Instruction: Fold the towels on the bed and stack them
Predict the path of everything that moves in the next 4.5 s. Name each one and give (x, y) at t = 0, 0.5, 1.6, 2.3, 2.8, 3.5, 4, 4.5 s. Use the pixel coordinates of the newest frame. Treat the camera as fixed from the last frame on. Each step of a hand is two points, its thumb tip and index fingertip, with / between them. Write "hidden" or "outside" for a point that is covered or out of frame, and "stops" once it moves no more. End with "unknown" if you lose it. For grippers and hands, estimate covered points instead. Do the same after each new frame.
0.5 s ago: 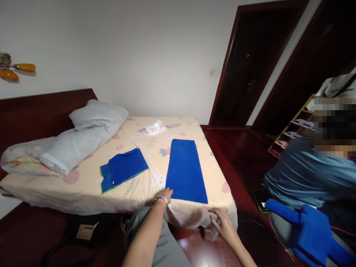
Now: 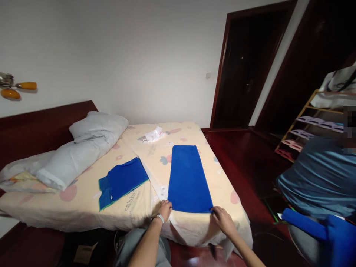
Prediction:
left hand: (172, 208)/(173, 208) (172, 204)/(172, 202) (173, 201)/(172, 205) (178, 205)/(182, 200) (176, 215)/(178, 202) (172, 196)/(173, 199) (172, 194)/(172, 200) (172, 200)/(172, 202)
right hand: (214, 213)/(211, 210) (213, 200)/(211, 200) (215, 203)/(216, 206) (217, 200)/(218, 198) (213, 215)/(210, 203) (215, 200)/(214, 200) (212, 192)/(211, 193) (214, 201)/(213, 200)

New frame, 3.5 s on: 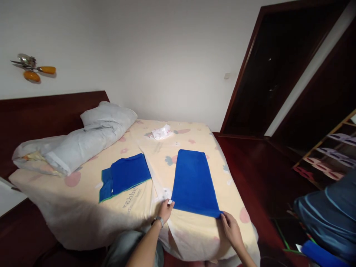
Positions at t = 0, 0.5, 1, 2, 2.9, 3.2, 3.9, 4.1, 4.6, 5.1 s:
blue towel: (194, 183) (194, 181) (194, 187) (194, 185) (194, 185) (195, 188) (195, 197) (196, 195) (196, 189) (196, 186)
left hand: (173, 201)/(174, 204) (174, 198)/(173, 204) (173, 205)/(173, 207) (170, 210)/(177, 204) (174, 196)/(173, 199) (174, 200)/(173, 203) (172, 212)/(172, 213) (171, 221)/(174, 214) (174, 203)/(174, 202) (173, 198)/(171, 197)
right hand: (221, 214)/(219, 213) (219, 204)/(217, 204) (219, 214)/(218, 212) (221, 219)/(216, 211) (219, 206)/(219, 207) (219, 209)/(220, 215) (222, 223)/(221, 224) (223, 234)/(220, 222) (222, 218)/(220, 216) (219, 206)/(219, 210)

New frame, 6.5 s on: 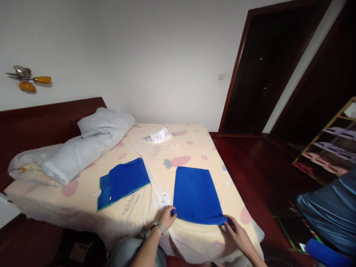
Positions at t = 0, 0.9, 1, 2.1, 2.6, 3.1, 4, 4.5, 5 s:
left hand: (175, 214)/(177, 211) (177, 202)/(175, 202) (176, 201)/(174, 202) (175, 215)/(181, 208) (176, 197)/(175, 200) unknown
right hand: (225, 222)/(222, 216) (219, 205)/(221, 212) (218, 204)/(220, 214) (221, 221)/(220, 212) (220, 204)/(221, 205) (222, 206)/(224, 213) (225, 216)/(224, 211) (221, 205)/(223, 207) (218, 200)/(222, 204)

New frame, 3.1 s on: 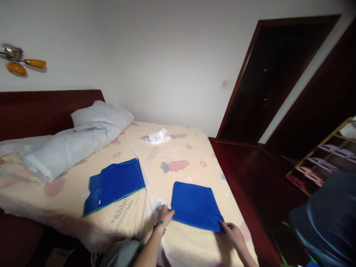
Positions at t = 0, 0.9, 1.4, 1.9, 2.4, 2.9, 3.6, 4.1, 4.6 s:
blue towel: (195, 206) (196, 209) (196, 206) (195, 206) (197, 214) (197, 220) (197, 209) (198, 206) (198, 199)
right hand: (221, 219)/(222, 226) (224, 230)/(222, 224) (220, 216)/(221, 219) (217, 211)/(221, 215) (221, 220)/(223, 219) (226, 249)/(220, 231) (219, 215)/(219, 209) (217, 213)/(217, 205) (214, 208)/(216, 209)

